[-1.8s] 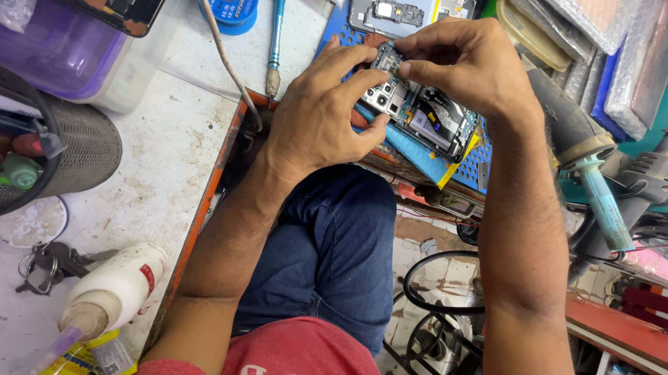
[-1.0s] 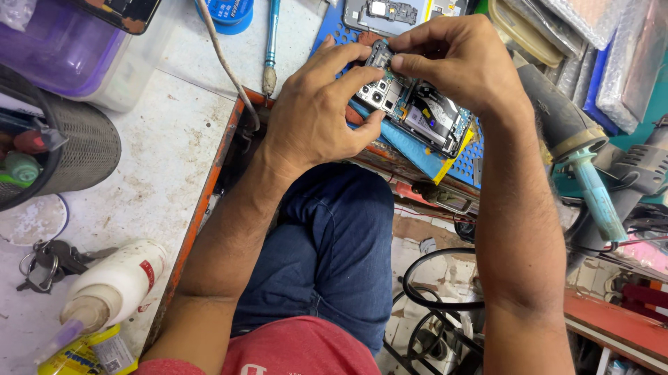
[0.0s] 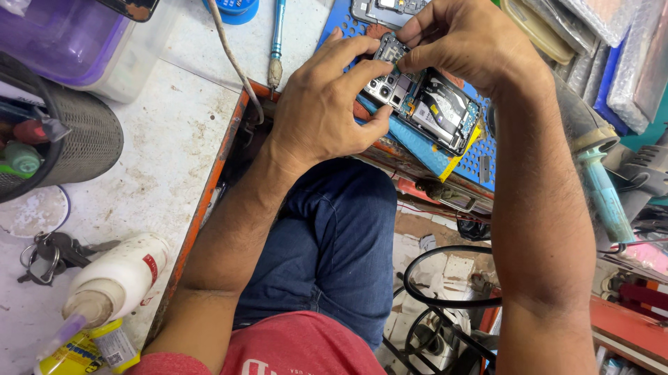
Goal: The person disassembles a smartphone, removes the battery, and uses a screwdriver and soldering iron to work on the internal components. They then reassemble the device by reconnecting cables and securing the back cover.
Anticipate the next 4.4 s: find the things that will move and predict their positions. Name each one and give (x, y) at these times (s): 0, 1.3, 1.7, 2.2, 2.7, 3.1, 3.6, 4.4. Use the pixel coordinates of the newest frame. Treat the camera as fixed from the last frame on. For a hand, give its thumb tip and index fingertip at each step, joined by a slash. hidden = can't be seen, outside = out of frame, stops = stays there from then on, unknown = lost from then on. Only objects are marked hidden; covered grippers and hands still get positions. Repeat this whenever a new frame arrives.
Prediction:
blue precision screwdriver: (278, 36) hidden outside (512, 3) (497, 16) (468, 28) (446, 42) (449, 45)
left hand: (386, 109)/(385, 70) (356, 125)/(350, 72) (387, 100)/(374, 19) (383, 91)/(375, 19) (386, 81)/(382, 42) (380, 71)/(368, 58) (384, 78)/(366, 68) (384, 81)/(365, 71)
right hand: (405, 68)/(409, 42) (277, 6)/outside outside (499, 8)/outside (495, 21)/outside (452, 37)/(543, 7) (434, 52)/(517, 25) (430, 56)/(515, 29)

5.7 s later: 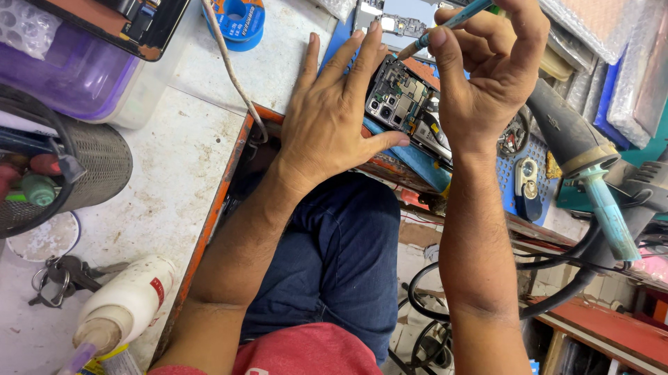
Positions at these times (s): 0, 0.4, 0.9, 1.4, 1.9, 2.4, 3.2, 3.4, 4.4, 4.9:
blue precision screwdriver: (451, 24) (458, 26) (454, 23) (450, 24) (448, 26) (430, 26) (431, 26) (440, 32) (520, 14) (514, 23)
left hand: (411, 148)/(372, 26) (411, 147)/(371, 26) (410, 148)/(371, 27) (410, 148)/(371, 28) (410, 147)/(370, 26) (410, 149)/(371, 26) (409, 151)/(370, 25) (409, 150)/(372, 26) (409, 148)/(374, 27) (395, 109)/(387, 45)
right hand: (438, 33)/(500, 1) (445, 37)/(511, 5) (436, 36)/(497, 2) (430, 35)/outside (432, 39)/(494, 7) (428, 38)/(487, 10) (418, 41)/(480, 10) (417, 42)/(483, 16) (530, 13)/outside (510, 27)/outside

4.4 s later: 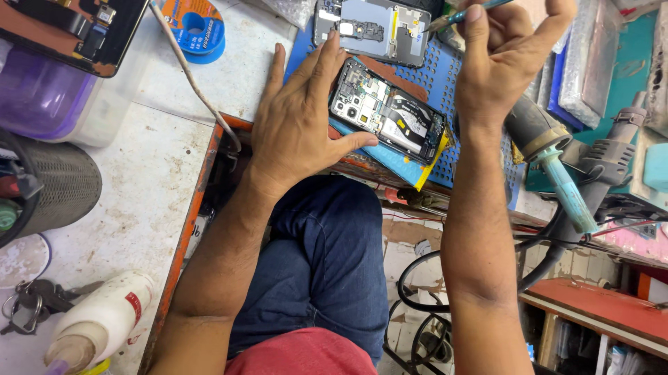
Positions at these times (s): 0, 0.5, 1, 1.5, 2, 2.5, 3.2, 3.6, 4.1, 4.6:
blue precision screwdriver: (467, 12) (460, 21) (409, 57) (394, 67) (403, 46) (398, 46) (384, 44) (396, 51) (386, 48) (390, 51)
left hand: (378, 145)/(329, 32) (360, 109)/(344, 48) (348, 97)/(334, 92) (350, 101)/(332, 99) (375, 152)/(328, 34) (374, 145)/(328, 33) stops
right hand: (476, 11)/outside (457, 24)/outside (400, 64)/(462, 32) (383, 76)/(438, 42) (392, 54)/(444, 20) (383, 52)/(433, 21) (379, 53)/(427, 19) (374, 59)/(431, 27) (375, 58)/(435, 30) (375, 61)/(428, 30)

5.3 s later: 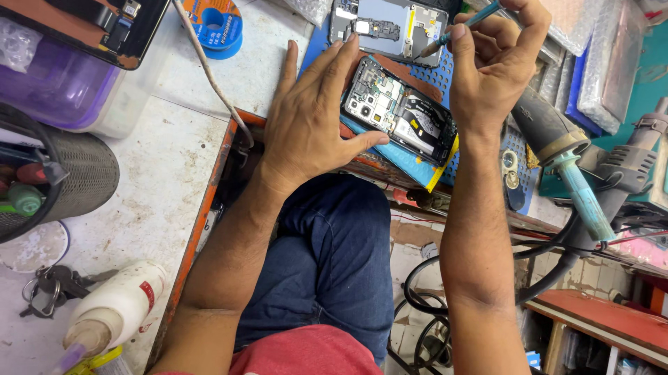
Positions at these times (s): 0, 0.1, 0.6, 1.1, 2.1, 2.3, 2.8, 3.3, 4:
blue precision screwdriver: (466, 25) (469, 23) (437, 37) (426, 40) (417, 65) (418, 65) (402, 70) (394, 63) (393, 63)
left hand: (388, 144)/(350, 38) (388, 142)/(351, 39) (364, 99)/(358, 62) (359, 93)/(354, 82) (358, 95)/(347, 89) (358, 94)/(348, 90) (358, 96)/(351, 88) (347, 80)/(353, 69) (350, 84)/(353, 71)
right hand: (462, 26)/(508, 6) (463, 25)/(510, 5) (439, 31)/(495, 5) (427, 38)/(483, 11) (415, 71)/(481, 46) (414, 70)/(480, 44) (390, 79)/(452, 61) (385, 69)/(433, 36) (383, 69)/(428, 37)

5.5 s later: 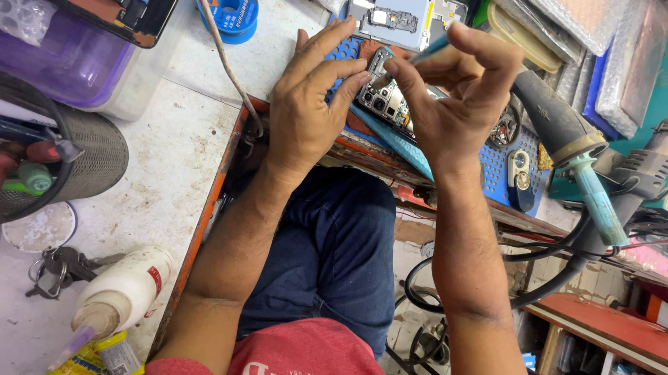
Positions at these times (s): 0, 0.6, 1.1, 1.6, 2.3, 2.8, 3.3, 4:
blue precision screwdriver: (415, 58) (440, 53) (427, 61) (418, 69) (412, 71) (408, 74) (420, 78) (413, 81)
left hand: (367, 79)/(364, 68) (373, 84)/(360, 79) (376, 93)/(359, 87) (377, 94)/(363, 89) (396, 134)/(373, 44) stops
right hand: (394, 67)/(459, 30) (422, 61)/(499, 33) (416, 71)/(490, 37) (403, 77)/(472, 52) (401, 80)/(455, 42) (402, 81)/(460, 54) (399, 82)/(458, 57) (391, 97)/(451, 78)

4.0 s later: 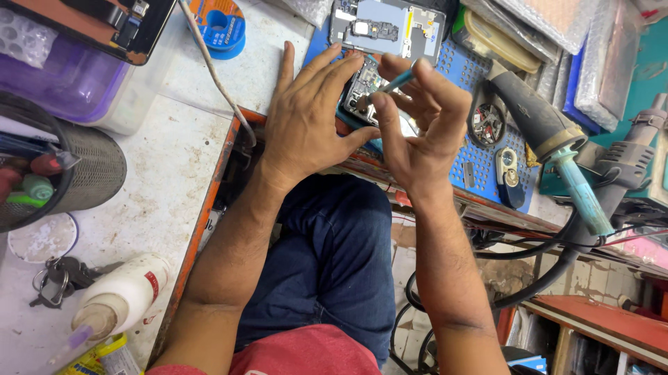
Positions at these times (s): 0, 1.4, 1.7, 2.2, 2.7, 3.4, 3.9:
blue precision screwdriver: (392, 85) hidden (554, 78) (550, 130) (503, 124) (481, 131) (483, 134)
small black phone speaker module: (375, 30) hidden (524, 84) (515, 124) (473, 133) (452, 139) (453, 140)
left hand: (381, 136)/(357, 58) (378, 136)/(350, 45) (383, 137)/(362, 53) (479, 133)/(480, 113) (460, 151)/(448, 137) (438, 166)/(438, 148) (431, 166)/(432, 151)
right hand: (374, 102)/(426, 80) outside (535, 80)/(552, 47) (499, 132)/(543, 89) (476, 113)/(488, 102) (453, 127)/(460, 116) (454, 130)/(466, 117)

